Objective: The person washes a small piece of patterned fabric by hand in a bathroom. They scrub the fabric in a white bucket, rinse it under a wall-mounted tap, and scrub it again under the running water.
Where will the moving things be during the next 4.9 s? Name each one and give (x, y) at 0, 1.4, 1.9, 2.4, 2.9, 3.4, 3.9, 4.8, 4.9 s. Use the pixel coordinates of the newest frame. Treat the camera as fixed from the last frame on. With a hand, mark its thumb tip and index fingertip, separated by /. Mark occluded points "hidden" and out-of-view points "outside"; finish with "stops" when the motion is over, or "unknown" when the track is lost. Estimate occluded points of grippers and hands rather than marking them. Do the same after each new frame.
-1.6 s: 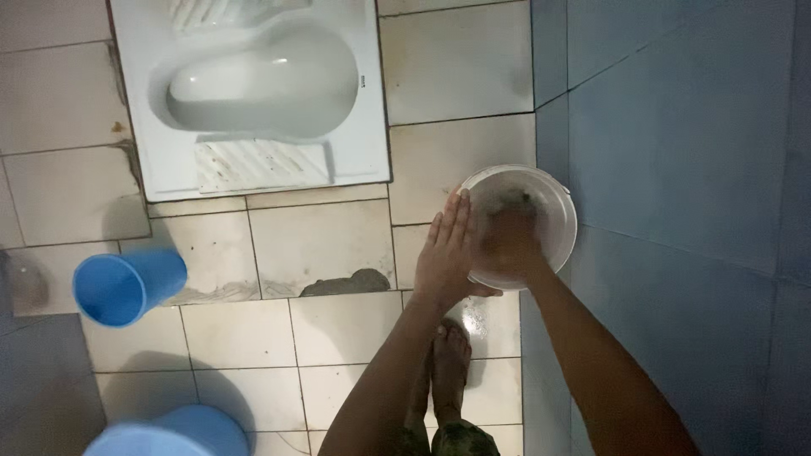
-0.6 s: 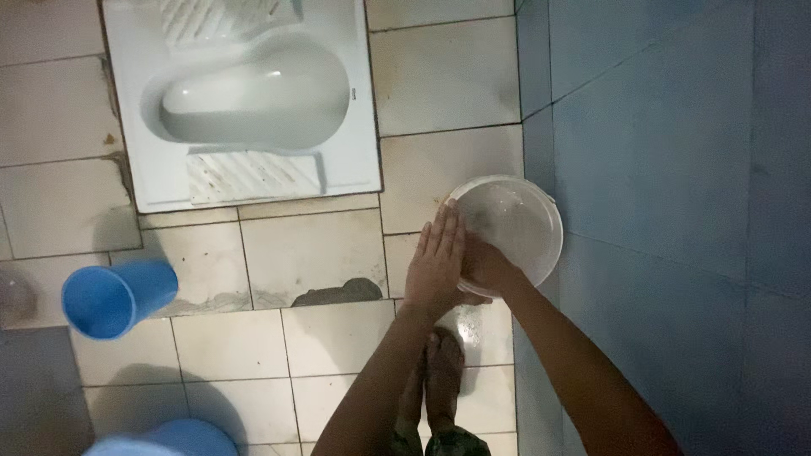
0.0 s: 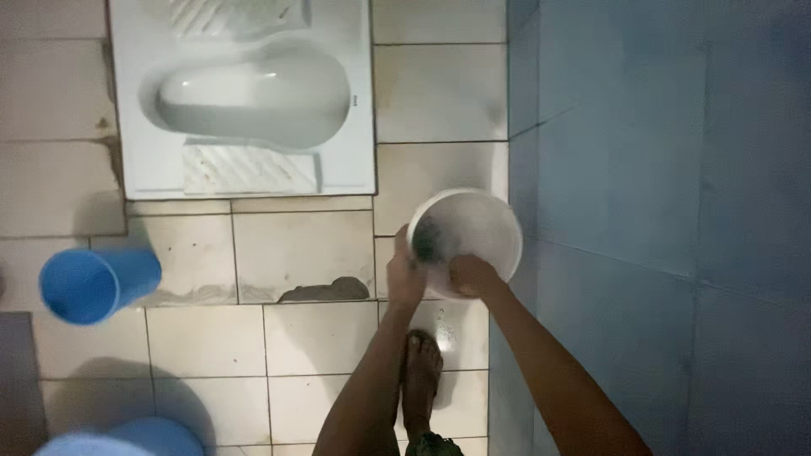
white bucket with orange label: (464, 243) (203, 337) outside hidden hidden hidden hidden hidden hidden
left hand: (421, 247)/(406, 225) (222, 416)/(152, 412) outside outside outside outside outside unknown
right hand: (455, 278)/(459, 277) (272, 351)/(276, 342) outside outside outside outside outside outside outside

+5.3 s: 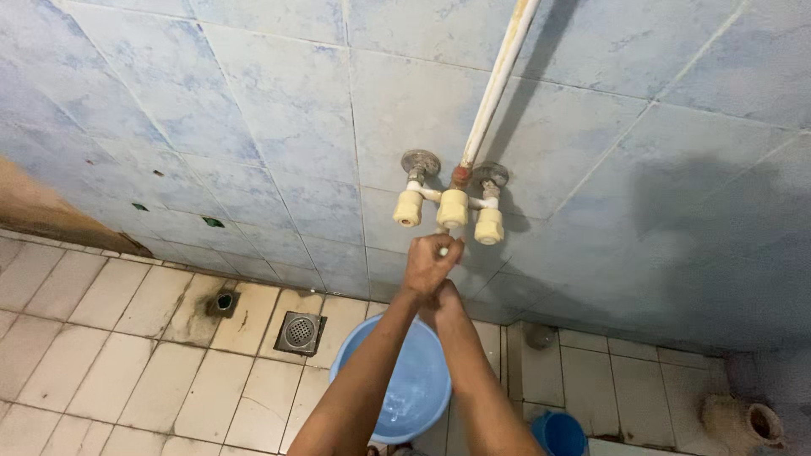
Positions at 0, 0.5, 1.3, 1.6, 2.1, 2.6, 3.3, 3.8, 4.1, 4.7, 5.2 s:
blue plastic mug: (559, 434) (559, 434) (559, 434) (559, 434) (559, 434) (559, 434) (559, 434) (559, 434) (559, 434) (559, 434) (539, 446)
round white tap knob: (442, 251) (435, 250) (441, 259) (441, 256) (433, 247) (439, 263) (447, 253) (430, 303) (430, 303) (430, 303) hidden
left hand: (458, 244)/(455, 253) (426, 275)/(432, 270) (426, 283)/(418, 253) (420, 293)/(414, 256) (410, 297)/(412, 260) (409, 296)/(411, 263) (402, 290)/(399, 247) (422, 352)/(415, 309) (446, 384)/(443, 336) (489, 438)/(480, 389) outside/(511, 431)
right hand: (433, 269)/(422, 267) (431, 267)/(446, 239) (420, 250)/(435, 257) (425, 242)/(433, 257) (441, 263)/(431, 242) (468, 261)/(456, 264) (441, 258)/(439, 255) (469, 374)/(482, 334) (491, 401)/(509, 367) outside/(560, 439) outside/(557, 447)

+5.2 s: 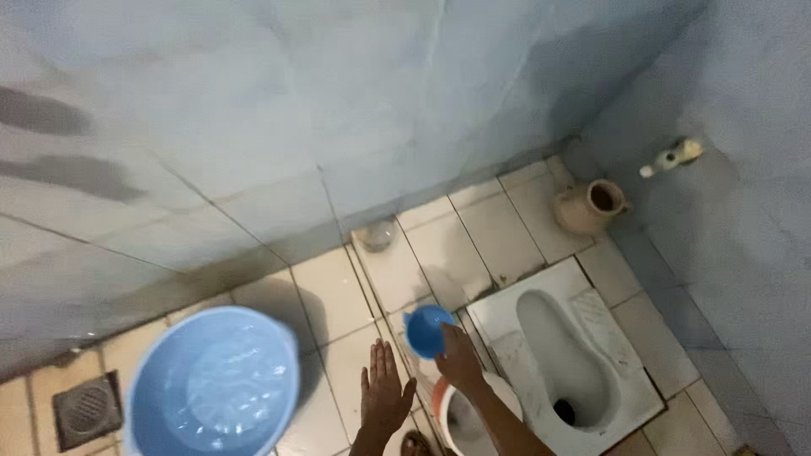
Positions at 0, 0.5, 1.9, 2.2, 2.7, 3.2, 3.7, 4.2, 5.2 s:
small dark patterned fabric: hidden hidden hidden hidden hidden hidden hidden (448, 418) (470, 403)
blue plastic mug: (430, 331) (426, 338) (227, 361) stops
left hand: (414, 379)/(385, 345) (427, 363)/(404, 341) (261, 401)/(233, 379) (275, 408)/(252, 381) (370, 424)/(363, 386) (443, 447)/(442, 403) (466, 443)/(468, 396) (460, 436)/(454, 395) (473, 418)/(453, 389)
right hand: (440, 352)/(445, 322) (442, 347)/(445, 330) (270, 387)/(260, 355) (281, 392)/(277, 359) (380, 401)/(389, 368) (447, 420)/(465, 390) (423, 433)/(431, 395) (449, 404)/(446, 404) (472, 389)/(471, 387)

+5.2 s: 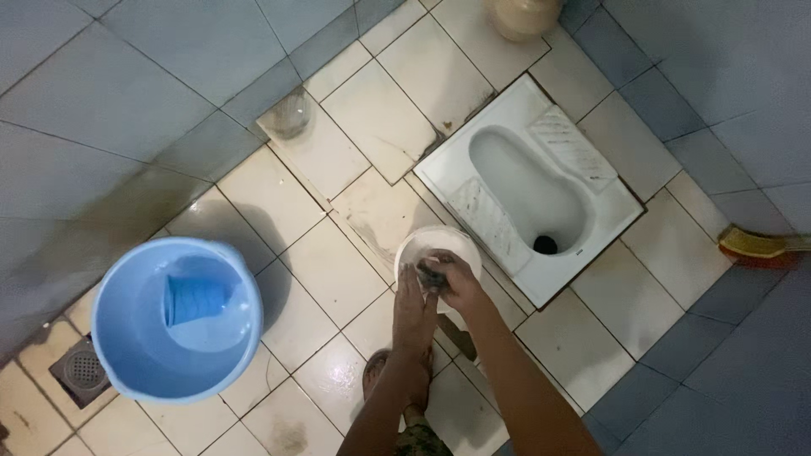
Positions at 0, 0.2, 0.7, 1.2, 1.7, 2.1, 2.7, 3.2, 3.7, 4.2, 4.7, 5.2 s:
small dark patterned fabric: (432, 274) (436, 274) (437, 279) (463, 286) (431, 352) (202, 398) hidden hidden hidden hidden hidden hidden
left hand: (434, 287)/(408, 265) (433, 294)/(405, 268) (432, 296)/(405, 267) (424, 280)/(414, 251) (395, 337)/(412, 314) (1, 419)/(132, 404) unknown
right hand: (430, 258)/(429, 257) (433, 258)/(427, 261) (450, 244)/(436, 261) (476, 227)/(455, 268) (455, 396)/(452, 298) (315, 370)/(370, 308) unknown

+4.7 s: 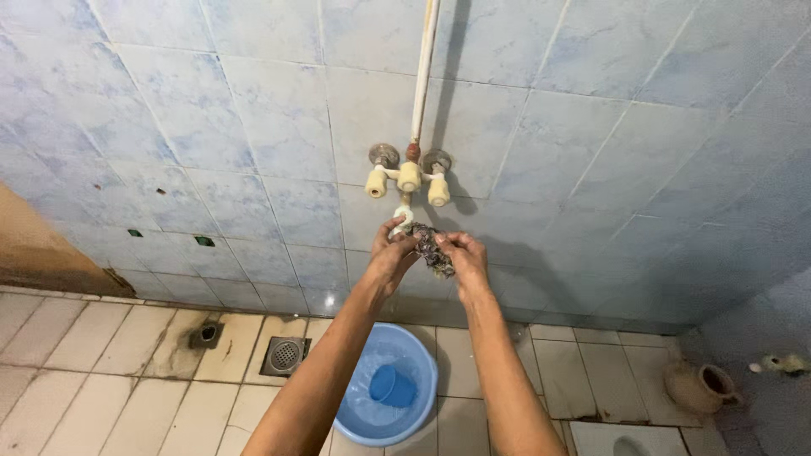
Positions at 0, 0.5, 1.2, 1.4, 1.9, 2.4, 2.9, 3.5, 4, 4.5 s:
small dark patterned fabric: (430, 248) (422, 226) (411, 198) (408, 205) (417, 216) (427, 226) (437, 237) (435, 252) (413, 208) (420, 212)
left hand: (415, 238)/(403, 220) (399, 215)/(390, 210) (403, 211)/(403, 213) (399, 216)/(404, 219) (404, 221)/(419, 227) (395, 234)/(396, 242) (402, 226)/(412, 232) (399, 227)/(408, 230) (410, 222)/(405, 210) (414, 232)/(403, 200)
right hand: (438, 239)/(440, 240) (440, 214)/(441, 212) (406, 206)/(417, 200) (399, 214)/(418, 209) (416, 198)/(425, 208) (420, 215)/(421, 213) (439, 204)/(429, 222) (441, 234)/(426, 236) (415, 219)/(416, 203) (417, 221)/(418, 206)

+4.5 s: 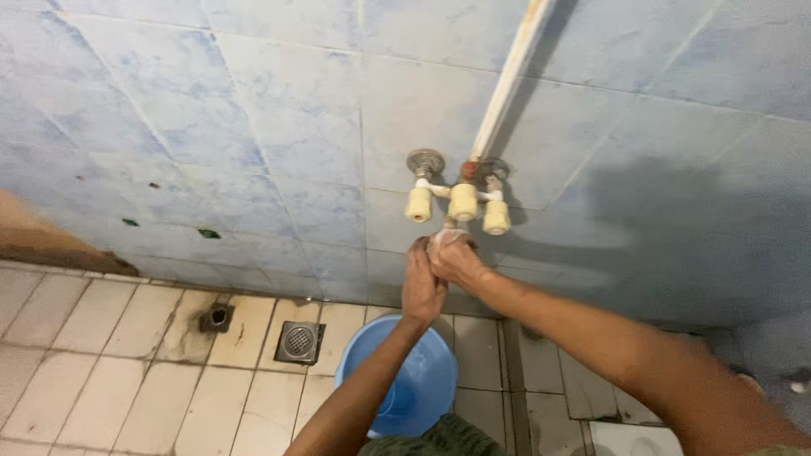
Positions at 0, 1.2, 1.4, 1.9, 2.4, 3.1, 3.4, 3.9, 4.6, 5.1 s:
small dark patterned fabric: (446, 241) (494, 269) (479, 254) (448, 250) (465, 263) (482, 258) (455, 284) (472, 278) (448, 256) (447, 252)
left hand: (439, 275)/(425, 236) (429, 268)/(442, 266) (437, 259)/(457, 261) (434, 267)/(452, 268) (441, 266)/(458, 266) (436, 273)/(442, 261) (425, 276)/(429, 266) (427, 272)/(434, 266) (424, 258)/(431, 248) (395, 273)/(388, 269)
right hand: (442, 251)/(444, 234) (480, 250)/(484, 256) (457, 249)/(457, 248) (436, 249)/(445, 246) (449, 274)/(453, 253) (474, 241)/(478, 247) (460, 268)/(462, 257) (461, 277)/(457, 277) (440, 238)/(441, 241) (451, 232)/(444, 240)

